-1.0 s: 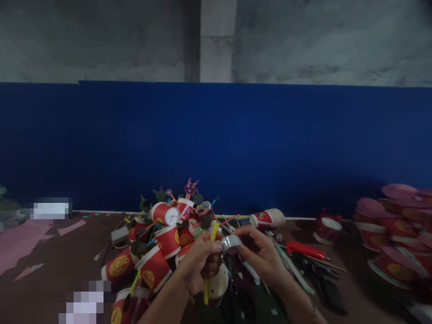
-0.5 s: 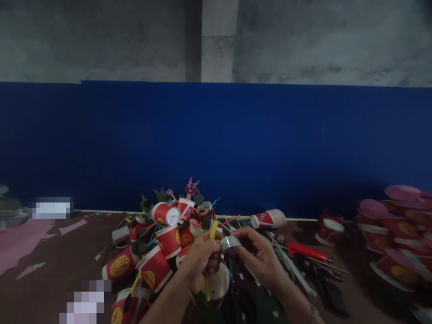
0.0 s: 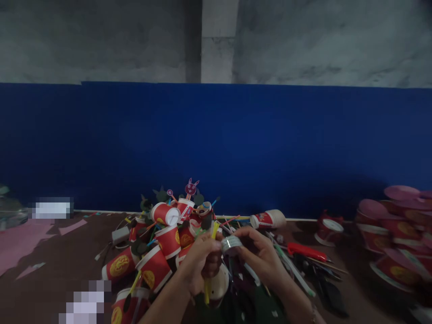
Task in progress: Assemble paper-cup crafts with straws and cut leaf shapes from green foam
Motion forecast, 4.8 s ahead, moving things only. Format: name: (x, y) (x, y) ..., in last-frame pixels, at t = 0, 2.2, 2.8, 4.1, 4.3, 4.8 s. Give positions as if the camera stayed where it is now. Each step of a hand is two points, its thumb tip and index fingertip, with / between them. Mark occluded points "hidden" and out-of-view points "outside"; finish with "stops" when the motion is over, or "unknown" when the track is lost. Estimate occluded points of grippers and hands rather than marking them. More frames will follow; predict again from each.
yellow straw bundle: (214, 234) (211, 232) (227, 244) (222, 237) (224, 240) (227, 241)
clear tape roll: (231, 245) (242, 244) (240, 236) (238, 247) hidden hidden
left hand: (221, 247)/(218, 243) (223, 233)/(220, 233) (238, 247)/(239, 260) (232, 237)/(229, 252) (230, 244)/(231, 253) (226, 249)/(230, 254)
right hand: (234, 246)/(233, 240) (239, 234)/(237, 236) (235, 234)/(236, 226) (237, 235)/(233, 239) (234, 239)/(233, 247) (231, 243)/(231, 249)

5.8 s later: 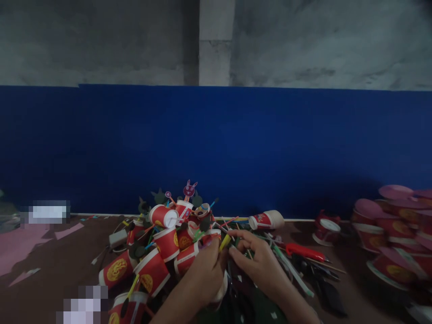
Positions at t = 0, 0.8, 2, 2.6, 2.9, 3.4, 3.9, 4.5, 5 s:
yellow straw bundle: (225, 242) (225, 240) (227, 239) (221, 233) (227, 241) (240, 275) (232, 261) (216, 235) (217, 233)
clear tape roll: (238, 245) (238, 250) (241, 253) (238, 252) (234, 251) (228, 254) (231, 247) (230, 251) (234, 248)
left hand: (227, 246)/(228, 250) (226, 249)/(226, 257) (227, 239)/(224, 257) (222, 233)/(224, 248) (226, 240)/(222, 261) (242, 268)/(241, 312) (241, 265)/(236, 271) (218, 235)/(217, 246) (220, 235)/(216, 245)
right hand: (233, 247)/(227, 235) (235, 248)/(232, 233) (234, 251)/(231, 233) (236, 251)/(229, 230) (236, 253)/(223, 236) (238, 270)/(220, 244) (233, 251)/(225, 234) (233, 251)/(229, 233) (237, 249)/(230, 234)

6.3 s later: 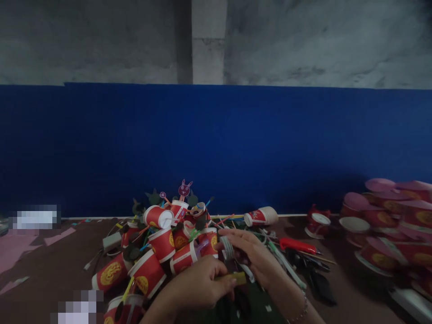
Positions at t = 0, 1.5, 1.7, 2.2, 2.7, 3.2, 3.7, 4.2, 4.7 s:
yellow straw bundle: (236, 279) (211, 231) (212, 232) (226, 258) (218, 246) (212, 237) (212, 234) (212, 232) (219, 244)
clear tape roll: (227, 248) (225, 246) (224, 246) (221, 244) (220, 241) (223, 243) (224, 245) (223, 246) (223, 254)
left hand: (238, 280)/(233, 302) (214, 229)/(212, 241) (213, 230)/(213, 235) (228, 255)/(213, 249) (227, 255)/(219, 247) (212, 243)/(216, 246) (210, 243)/(216, 237) (214, 230)/(212, 238) (220, 241)/(217, 245)
right hand: (226, 235)/(219, 233) (224, 245)/(220, 230) (224, 250)/(218, 232) (228, 256)/(216, 228) (221, 242)/(220, 226) (224, 243)/(222, 232) (227, 249)/(222, 235) (227, 254)/(221, 233) (225, 264)/(214, 237)

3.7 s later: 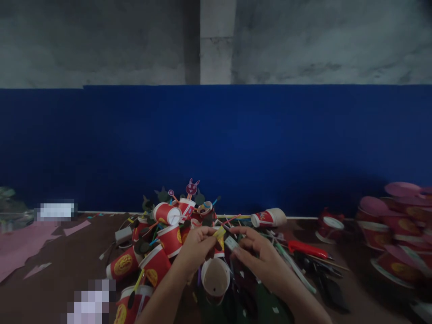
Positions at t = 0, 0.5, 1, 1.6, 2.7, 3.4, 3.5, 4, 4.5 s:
yellow straw bundle: (219, 233) (219, 231) (226, 242) (236, 267) (221, 233) (222, 235) (224, 235) (221, 234) (219, 234)
clear tape roll: (232, 244) (230, 245) (230, 253) (230, 240) (228, 244) stops
left hand: (217, 242)/(223, 236) (222, 229)/(219, 237) (227, 239)/(224, 243) (246, 264)/(231, 248) (222, 235)/(221, 241) (227, 240)/(225, 239) (223, 241)/(226, 241) (223, 236)/(226, 240) (223, 234)/(222, 236)
right hand: (234, 247)/(229, 234) (234, 252)/(228, 232) (232, 262)/(221, 236) (241, 247)/(228, 224) (230, 247)/(227, 228) (230, 248)/(226, 228) (231, 245)/(225, 231) (232, 247)/(224, 240) (230, 246)/(227, 226)

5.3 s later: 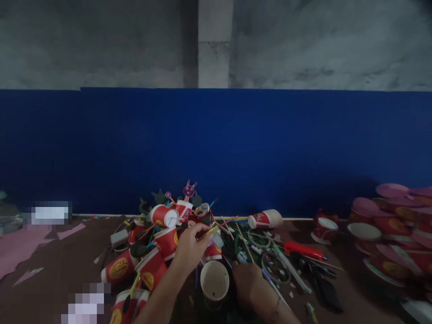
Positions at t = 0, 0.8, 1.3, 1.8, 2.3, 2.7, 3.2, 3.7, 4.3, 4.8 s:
yellow straw bundle: (211, 231) (214, 237) (218, 239) (224, 240) (233, 239) (226, 225) (219, 247) (221, 244) (235, 243) (223, 240)
clear tape roll: (218, 241) (217, 248) (217, 250) (224, 252) (232, 252) (234, 250) (225, 243) hidden hidden hidden
black scissors: hidden (257, 260) (256, 253) (264, 254) (263, 253) (257, 249) (240, 251) hidden hidden hidden
left hand: (210, 236)/(213, 233) (209, 239)/(215, 236) (212, 238)/(218, 237) (218, 240)/(223, 239) (229, 240)/(234, 240) (226, 228)/(226, 227) (221, 237)/(217, 235) (226, 241)/(221, 239) (232, 255)/(230, 239) (220, 236)/(224, 228)

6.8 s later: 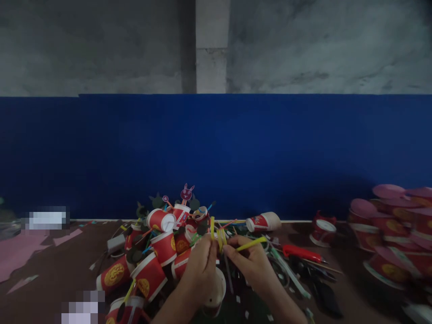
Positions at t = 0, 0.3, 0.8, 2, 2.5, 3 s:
yellow straw bundle: (222, 240) (226, 245) (238, 238) (236, 260) stops
paper cup with pierced bottom: (215, 292) (215, 292) (212, 287) (215, 265) stops
left hand: (217, 241)/(222, 248) (221, 254)/(224, 268) (216, 312)/(219, 255) (217, 280)/(226, 260) (212, 284)/(229, 251) (221, 283)/(230, 255)
right hand: (223, 247)/(221, 249) (221, 249)/(218, 249) (232, 231)/(232, 236) (228, 255)/(223, 255) stops

